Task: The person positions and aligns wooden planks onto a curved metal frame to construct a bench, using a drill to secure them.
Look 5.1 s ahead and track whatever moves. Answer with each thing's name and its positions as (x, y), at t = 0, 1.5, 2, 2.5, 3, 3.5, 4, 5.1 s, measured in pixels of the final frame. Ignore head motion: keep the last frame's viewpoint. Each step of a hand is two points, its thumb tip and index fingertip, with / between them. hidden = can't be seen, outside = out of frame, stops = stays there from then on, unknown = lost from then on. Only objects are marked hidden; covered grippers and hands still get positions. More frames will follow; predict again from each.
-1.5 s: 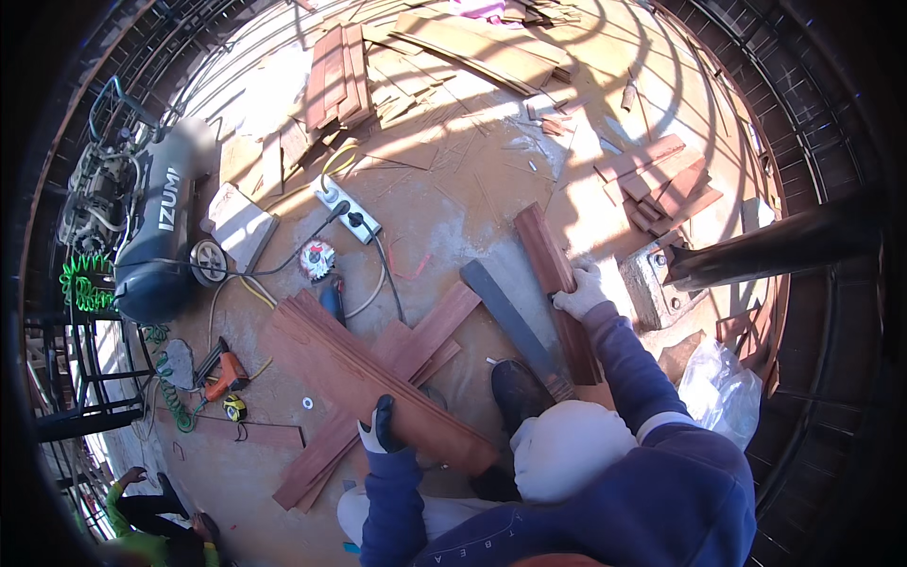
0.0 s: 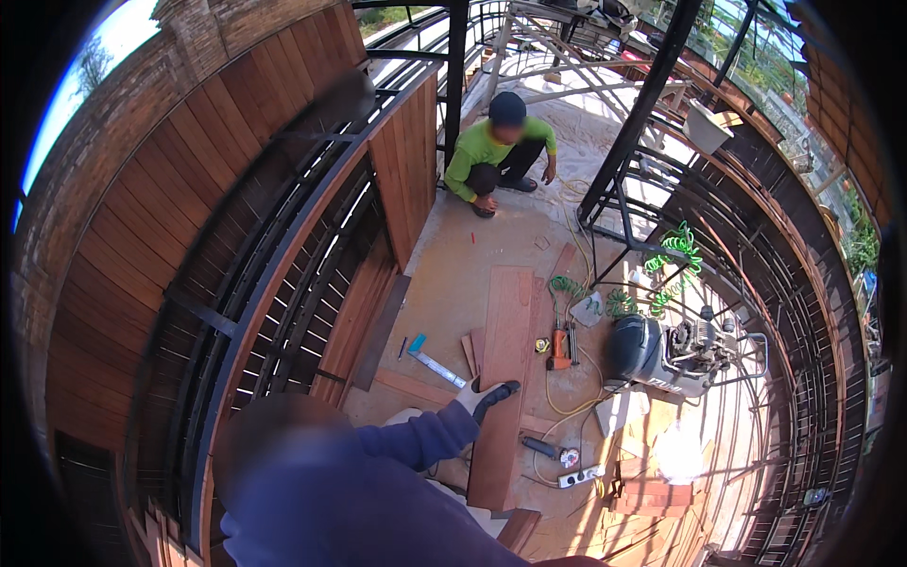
stack of wide wooden planks: (502, 386) (253, 290) (236, 232) stops
bundle of reddish wooden planks: (519, 532) (488, 236) (373, 92) (335, 87) (344, 100) (332, 162) (347, 194) (328, 145)
dark red wooden plank: hidden hidden hidden hidden (333, 67) (358, 106) (354, 116) (346, 89)
left hand: (507, 389)/(512, 377) (229, 262)/(237, 273) (368, 112)/(345, 114) (357, 85)/(335, 89) (325, 98)/(323, 104) (277, 164)/(275, 168) (280, 195)/(282, 204) (292, 133)/(288, 146)
right hand: (573, 512)/(595, 506) (504, 260)/(515, 256) (403, 102)/(396, 91) (370, 108)/(365, 86) (384, 86)/(365, 80) (359, 107)/(348, 111) (353, 115)/(346, 117) (389, 118)/(374, 129)

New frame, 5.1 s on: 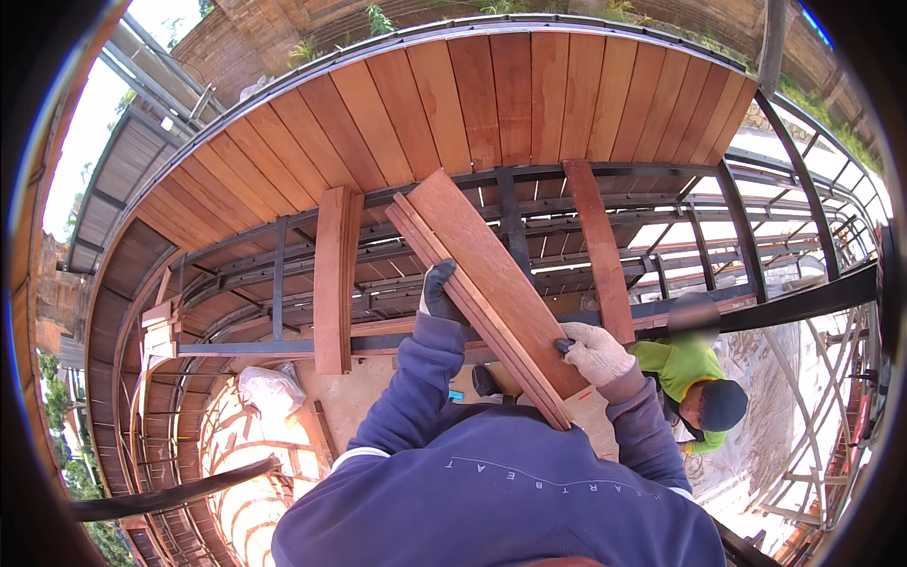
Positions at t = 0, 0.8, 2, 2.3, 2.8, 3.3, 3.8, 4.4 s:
bundle of reddish wooden planks: (475, 312) (425, 321) (422, 320) (424, 318) (420, 320) (440, 306) (443, 313) (436, 344)
orange-brown wooden plank: (499, 281) (569, 240) (570, 244) (570, 242) (568, 241) (570, 255) stops
pale wooden plank: hidden hidden hidden hidden hidden hidden (594, 239) (621, 248)
left hand: (447, 261)/(458, 241) (382, 276)/(396, 267) (375, 269)/(390, 264) (376, 266)/(392, 264) (373, 269)/(388, 264) (401, 259)/(426, 243) (397, 256)/(411, 252) (372, 294)/(384, 294)
right hand: (570, 356)/(554, 333) (568, 306)/(606, 271) (567, 293)/(599, 247) (566, 291)/(597, 246) (563, 287)/(595, 245) (490, 378)/(479, 324) (607, 333)/(633, 287) (641, 276)/(646, 251)

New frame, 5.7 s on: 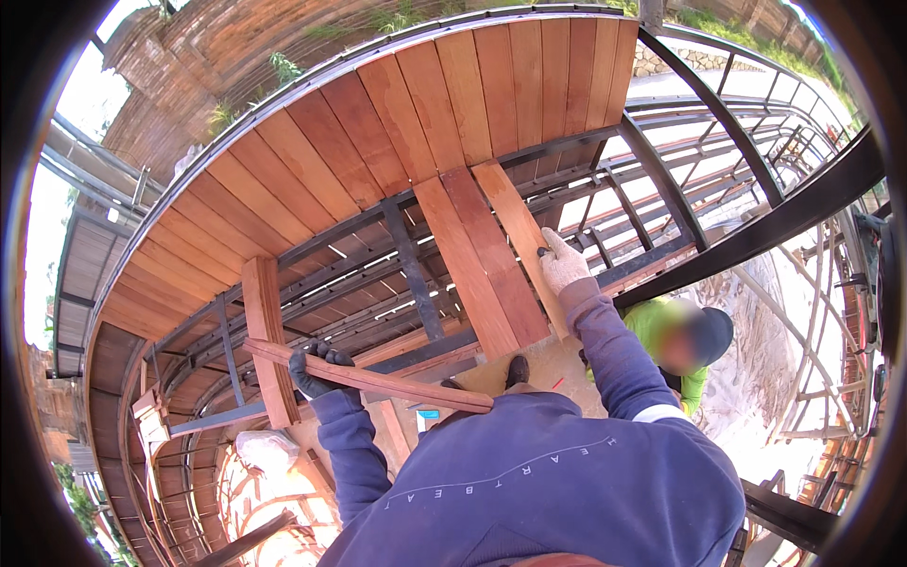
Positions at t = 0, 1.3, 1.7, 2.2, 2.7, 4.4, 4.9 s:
bundle of reddish wooden planks: (368, 380) (359, 383) (365, 383) (363, 383) (363, 386) (538, 293) (533, 276)
left hand: (297, 351)/(307, 345) (290, 354)/(303, 349) (292, 358)/(308, 351) (288, 357)/(305, 351) (292, 360)/(305, 353) (560, 302)/(536, 256) (561, 292)/(533, 252)
right hand: (549, 252)/(547, 230) (541, 247)/(536, 228) (542, 248)/(537, 225) (539, 248)/(533, 226) (539, 245)/(533, 226) (546, 338)/(548, 343) (543, 401)/(548, 384)

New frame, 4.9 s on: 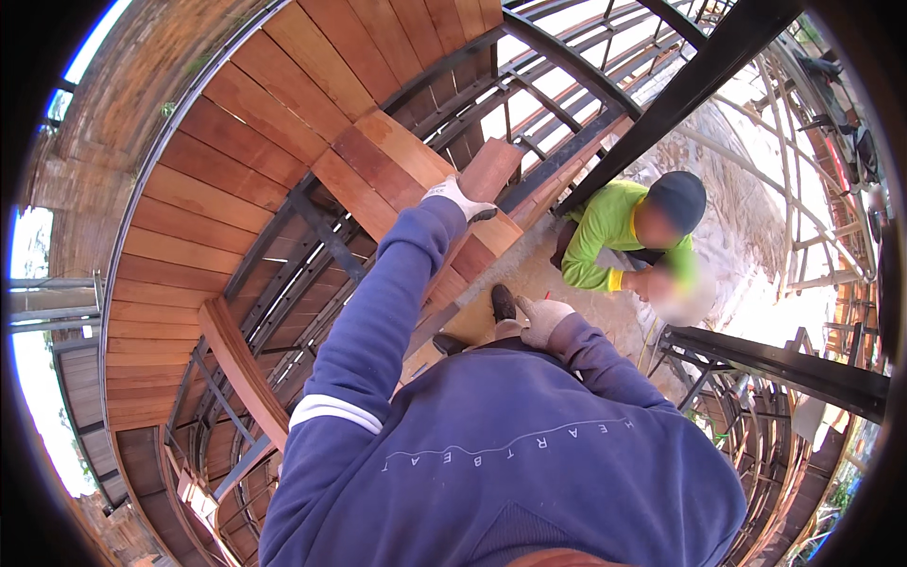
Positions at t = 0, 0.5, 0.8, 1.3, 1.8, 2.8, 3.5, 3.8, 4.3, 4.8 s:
bundle of reddish wooden planks: (461, 206) (400, 176) hidden hidden hidden hidden hidden hidden hidden hidden
dark red wooden plank: (394, 184) (394, 184) (394, 184) (394, 184) (394, 184) (394, 184) (394, 184) (394, 184) (394, 184) (404, 199)
orange-brown wooden plank: (366, 203) (366, 203) (366, 203) (366, 203) (366, 203) (366, 203) (366, 203) (366, 203) (381, 215) (372, 220)
reddish-brown wooden plank: hidden hidden (406, 171) (478, 144) (461, 154) stops
reddish-brown wooden plank: hidden hidden (368, 206) (314, 341) (332, 392) (367, 251) (484, 134) (493, 135) (484, 134) (480, 136)
left hand: (493, 211)/(453, 181) (396, 102)/(403, 101) (338, 141)/(342, 133) (234, 322)/(243, 303) (261, 384)/(267, 366) (324, 233)/(319, 224) (402, 235)/(361, 222) (396, 238)/(371, 237) (398, 229)/(368, 223) (399, 226)/(359, 220)
right hand: (521, 328)/(521, 308) (440, 300)/(412, 260) (487, 261)/(458, 234) (523, 172)/(512, 144) (497, 171)/(494, 155) (489, 264)/(458, 234) (561, 184)/(546, 151) (542, 154)/(536, 133) (528, 151)/(522, 132) (512, 153)/(508, 126)

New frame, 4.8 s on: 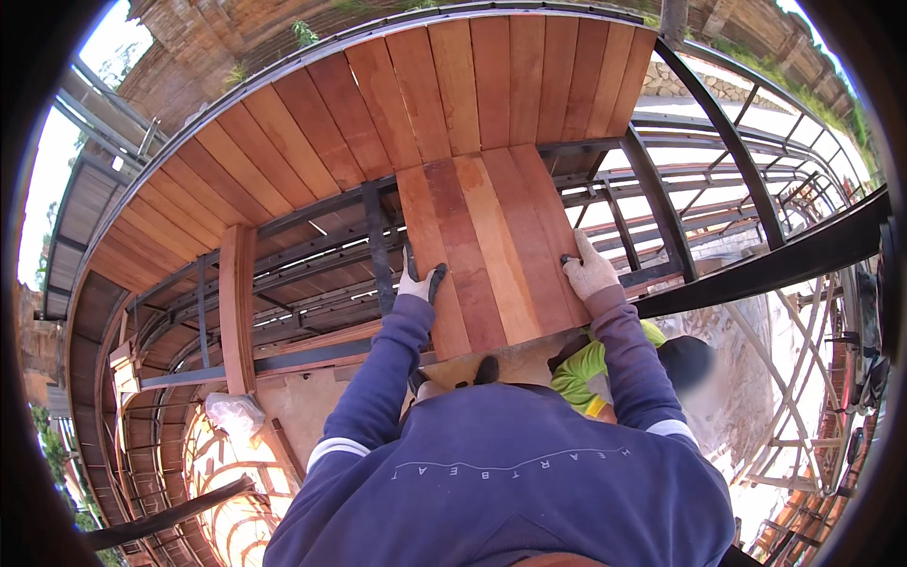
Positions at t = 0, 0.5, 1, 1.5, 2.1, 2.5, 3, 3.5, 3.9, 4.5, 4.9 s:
salmon-brown wooden plank: hidden hidden hidden hidden hidden hidden (233, 293) (254, 294) (313, 367) (393, 282) (398, 271)
left hand: (442, 266)/(411, 240) (442, 270)/(417, 246) (425, 263)/(410, 247) (443, 283)/(419, 259) (438, 285)/(413, 258) (343, 290)/(305, 272) (252, 329)/(222, 329) (250, 355)/(212, 333) (274, 349)/(272, 313) (395, 265)/(393, 256) (396, 254)/(391, 241)
right hand: (571, 259)/(580, 233) (569, 262)/(580, 235) (567, 254)/(581, 230) (570, 251)/(581, 227) (566, 250)/(579, 228) (595, 254)/(605, 229) (585, 305)/(604, 277) (428, 352)/(431, 312) (415, 393)/(422, 350) (420, 373)/(420, 359) (427, 360)/(425, 355)

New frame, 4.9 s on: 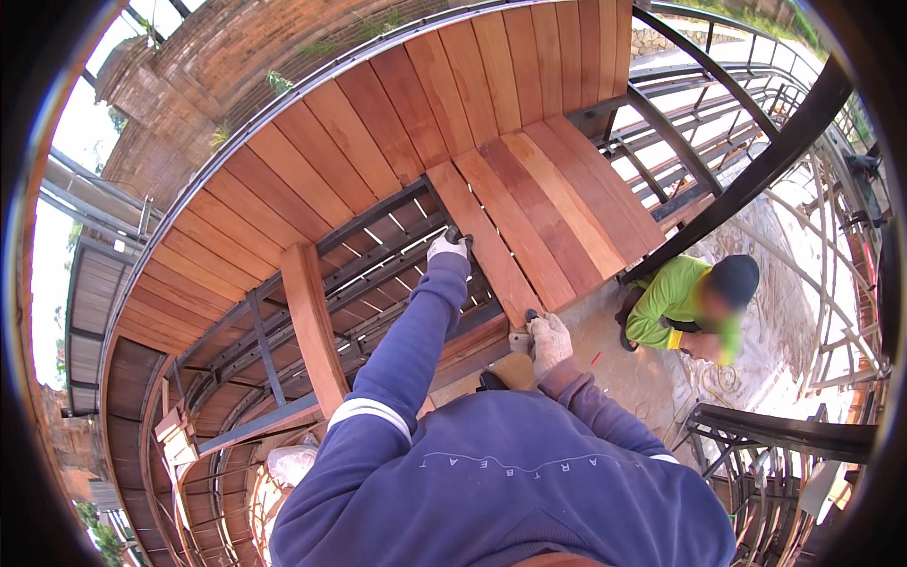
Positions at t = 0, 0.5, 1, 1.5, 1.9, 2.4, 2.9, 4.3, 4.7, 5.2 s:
stack of wide wooden planks: (310, 332) (310, 332) (310, 332) (310, 332) (310, 332) (310, 332) (310, 332) (380, 302) (378, 291) (375, 341)
pinkish-brown wooden plank: hidden hidden hidden hidden hidden hidden hidden (397, 260) (494, 222) (639, 174)
left hand: (465, 239)/(455, 230) (468, 239)/(456, 223) (463, 242)/(451, 227) (464, 259)/(458, 242) (474, 318)/(476, 284) (496, 408)/(495, 381) (321, 463)/(314, 462) (382, 313)/(397, 294) (376, 306)/(389, 290) (357, 330)/(368, 331)
right hand: (534, 321)/(529, 319) (527, 334)/(522, 330) (531, 335)/(522, 329) (542, 343)/(535, 333) (533, 365)/(536, 359) (488, 376)/(491, 375) (521, 382)/(524, 378) (466, 345)/(448, 313) (563, 314)/(540, 282) (673, 209)/(672, 193)

